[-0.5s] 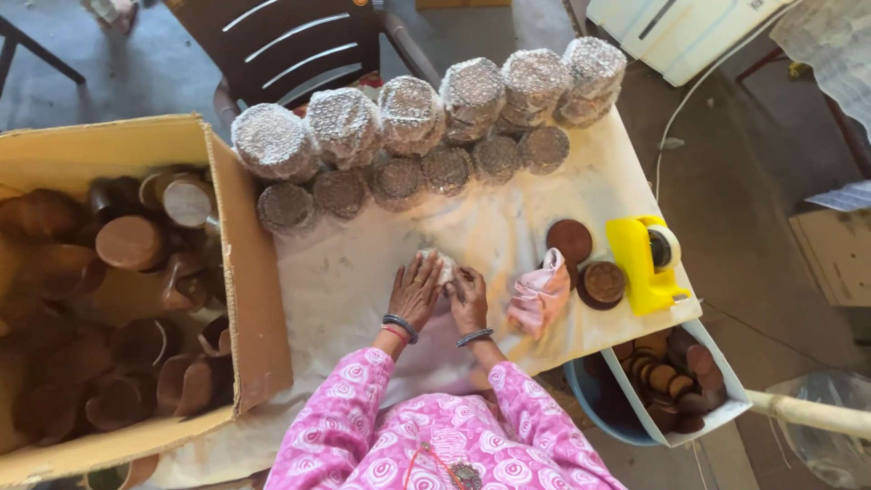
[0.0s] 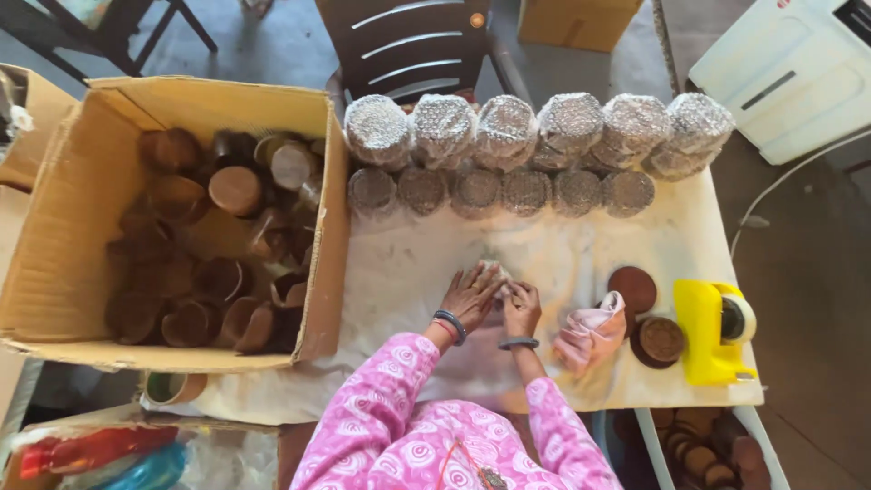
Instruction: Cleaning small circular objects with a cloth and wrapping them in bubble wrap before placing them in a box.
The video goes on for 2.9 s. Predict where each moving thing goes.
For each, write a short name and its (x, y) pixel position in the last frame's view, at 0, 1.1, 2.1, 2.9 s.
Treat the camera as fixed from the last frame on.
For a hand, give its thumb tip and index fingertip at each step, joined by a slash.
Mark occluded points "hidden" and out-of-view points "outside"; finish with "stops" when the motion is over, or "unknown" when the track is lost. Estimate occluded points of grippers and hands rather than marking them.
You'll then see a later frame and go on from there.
right hand: (505, 286)/(509, 278) (737, 365)/(739, 366) (744, 372)/(742, 375) (654, 377)/(649, 376)

